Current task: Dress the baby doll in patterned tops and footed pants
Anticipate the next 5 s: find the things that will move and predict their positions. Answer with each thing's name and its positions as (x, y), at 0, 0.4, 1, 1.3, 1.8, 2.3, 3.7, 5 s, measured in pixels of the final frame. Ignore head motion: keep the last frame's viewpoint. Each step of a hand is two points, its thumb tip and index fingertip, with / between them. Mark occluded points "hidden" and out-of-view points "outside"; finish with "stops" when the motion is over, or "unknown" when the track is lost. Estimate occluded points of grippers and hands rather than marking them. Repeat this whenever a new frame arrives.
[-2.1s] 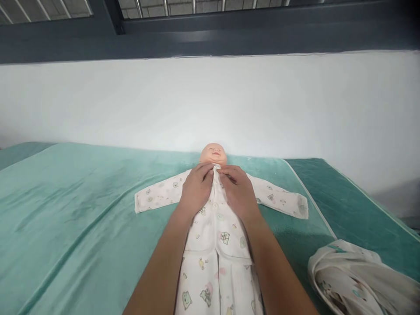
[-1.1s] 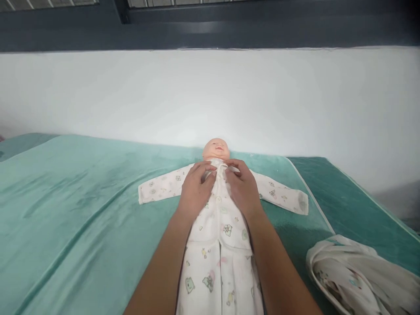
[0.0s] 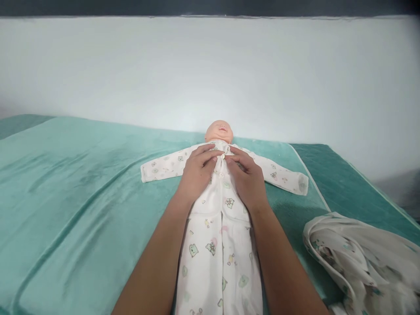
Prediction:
left hand: (214, 158)/(226, 155) (214, 158)/(226, 155) (214, 158)/(225, 153) (215, 158)/(226, 154) (215, 158)/(226, 153) (215, 159)/(229, 155) (222, 176)/(225, 176) (224, 183)/(230, 174)
right hand: (229, 161)/(223, 161) (229, 162)/(226, 160) (228, 161)/(221, 156) (231, 160)/(224, 155) (229, 160)/(223, 158) (230, 160)/(226, 160) (224, 175)/(224, 178) (225, 172)/(228, 168)

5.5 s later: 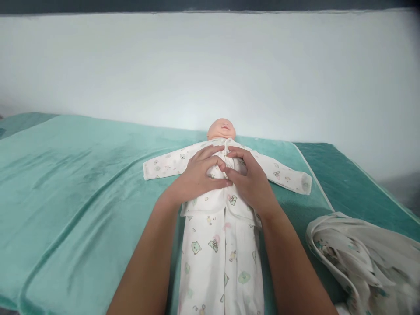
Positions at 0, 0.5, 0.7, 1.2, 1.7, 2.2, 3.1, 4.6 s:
patterned baby top: (224, 186) (245, 182) (252, 181) (250, 182) (249, 184) (256, 181) (171, 183) (177, 190)
left hand: (231, 183)/(226, 176) (220, 164)/(209, 169) (216, 159)/(214, 158) (174, 153)/(172, 156) (194, 150)/(194, 145) (178, 151)/(183, 148) (177, 152)/(180, 157) (176, 161)/(179, 155)
right hand: (227, 169)/(228, 158) (244, 158)/(249, 161) (252, 158)/(255, 154) (252, 161)/(244, 155) (241, 153)/(236, 148) (257, 152)/(248, 151) (188, 160)/(189, 159) unknown

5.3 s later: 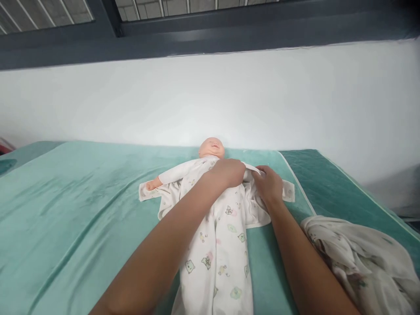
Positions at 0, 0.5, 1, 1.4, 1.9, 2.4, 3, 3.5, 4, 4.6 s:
baby doll: (213, 210) (214, 206) (202, 200) (197, 202) (203, 210) (204, 200) stops
patterned baby top: (256, 203) (256, 202) (249, 199) (246, 200) (255, 208) stops
patterned baby pants: (216, 247) (216, 247) (216, 247) (216, 247) (216, 247) (203, 242) (205, 259) (206, 261) (211, 267) (208, 263)
left hand: (237, 177)/(238, 182) (245, 181)/(247, 179) (227, 167)/(232, 165) (223, 166)/(228, 162) (233, 172)/(231, 166) (192, 173)/(189, 170) (193, 178)/(191, 179) (186, 192)/(181, 196) (181, 235)/(174, 234) (181, 218)/(179, 218)
right hand: (255, 173)/(254, 169) (256, 170)/(255, 171) (260, 169)/(259, 171) (265, 174)/(269, 165) (245, 172)/(241, 164) (212, 173)/(210, 167) (212, 182)/(219, 191) (223, 205)/(229, 209) (229, 214)/(238, 224) (217, 231)/(226, 224)

